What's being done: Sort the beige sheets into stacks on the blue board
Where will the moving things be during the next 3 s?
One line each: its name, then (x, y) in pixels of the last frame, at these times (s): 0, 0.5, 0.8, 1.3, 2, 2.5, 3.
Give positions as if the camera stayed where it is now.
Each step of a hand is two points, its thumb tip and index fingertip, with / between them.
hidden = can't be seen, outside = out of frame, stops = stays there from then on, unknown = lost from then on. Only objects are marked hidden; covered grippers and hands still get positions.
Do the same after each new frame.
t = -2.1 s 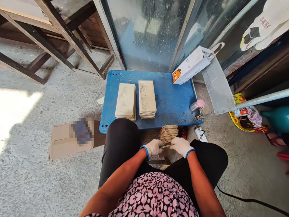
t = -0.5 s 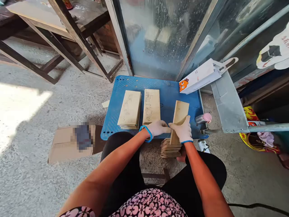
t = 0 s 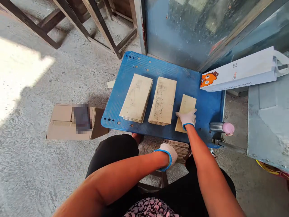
left hand: (169, 162)/(170, 159) (175, 165)/(178, 161) (176, 163)/(179, 160) (175, 167)/(178, 166) (175, 147)/(176, 142) unknown
right hand: (176, 114)/(196, 110) (173, 112)/(192, 109) (173, 112)/(190, 108) (190, 129)/(198, 127) (166, 158)/(189, 156) unknown

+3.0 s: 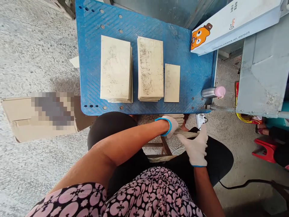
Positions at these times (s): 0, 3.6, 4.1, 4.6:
beige rectangular sheet: (184, 134) (173, 82) stops
right hand: (179, 135)/(203, 125) (162, 131)/(180, 124) unknown

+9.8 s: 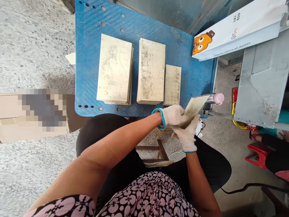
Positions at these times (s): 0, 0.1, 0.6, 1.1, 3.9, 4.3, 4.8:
beige rectangular sheet: (192, 111) (189, 108) (185, 93) (175, 83) (172, 83) stops
beige rectangular sheet: hidden hidden hidden hidden (182, 139) (182, 127) (188, 104)
left hand: (187, 117)/(179, 120) (187, 114)/(178, 118) (169, 130)/(169, 124) (168, 131)/(171, 129) (167, 142)/(169, 138) (183, 131)/(177, 130) (191, 105)/(182, 110)

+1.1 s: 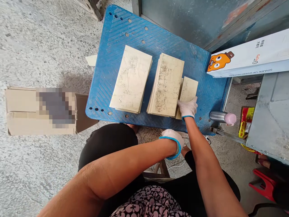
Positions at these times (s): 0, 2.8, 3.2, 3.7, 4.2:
beige rectangular sheet: hidden (189, 158) (190, 145) (200, 123) (190, 100)
left hand: (175, 147)/(178, 145) (172, 159)/(175, 154) (191, 150)/(185, 148) (205, 125)/(193, 128) unknown
right hand: (176, 102)/(196, 97) (181, 160)/(206, 155) (192, 154)/(215, 150) (183, 131)/(206, 120) (179, 101)/(199, 97)

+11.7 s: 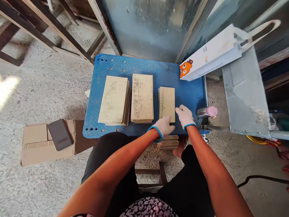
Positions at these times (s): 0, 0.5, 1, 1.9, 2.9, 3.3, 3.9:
left hand: (173, 127)/(171, 120) (157, 169)/(158, 172) (148, 161)/(148, 165) (147, 167)/(149, 162) (149, 169)/(150, 163) (149, 171)/(151, 164) (150, 170)/(152, 165)
right hand: (177, 109)/(180, 113) (161, 152)/(161, 148) (161, 160)/(161, 159) (158, 157)/(155, 158) (158, 157)/(157, 161) stops

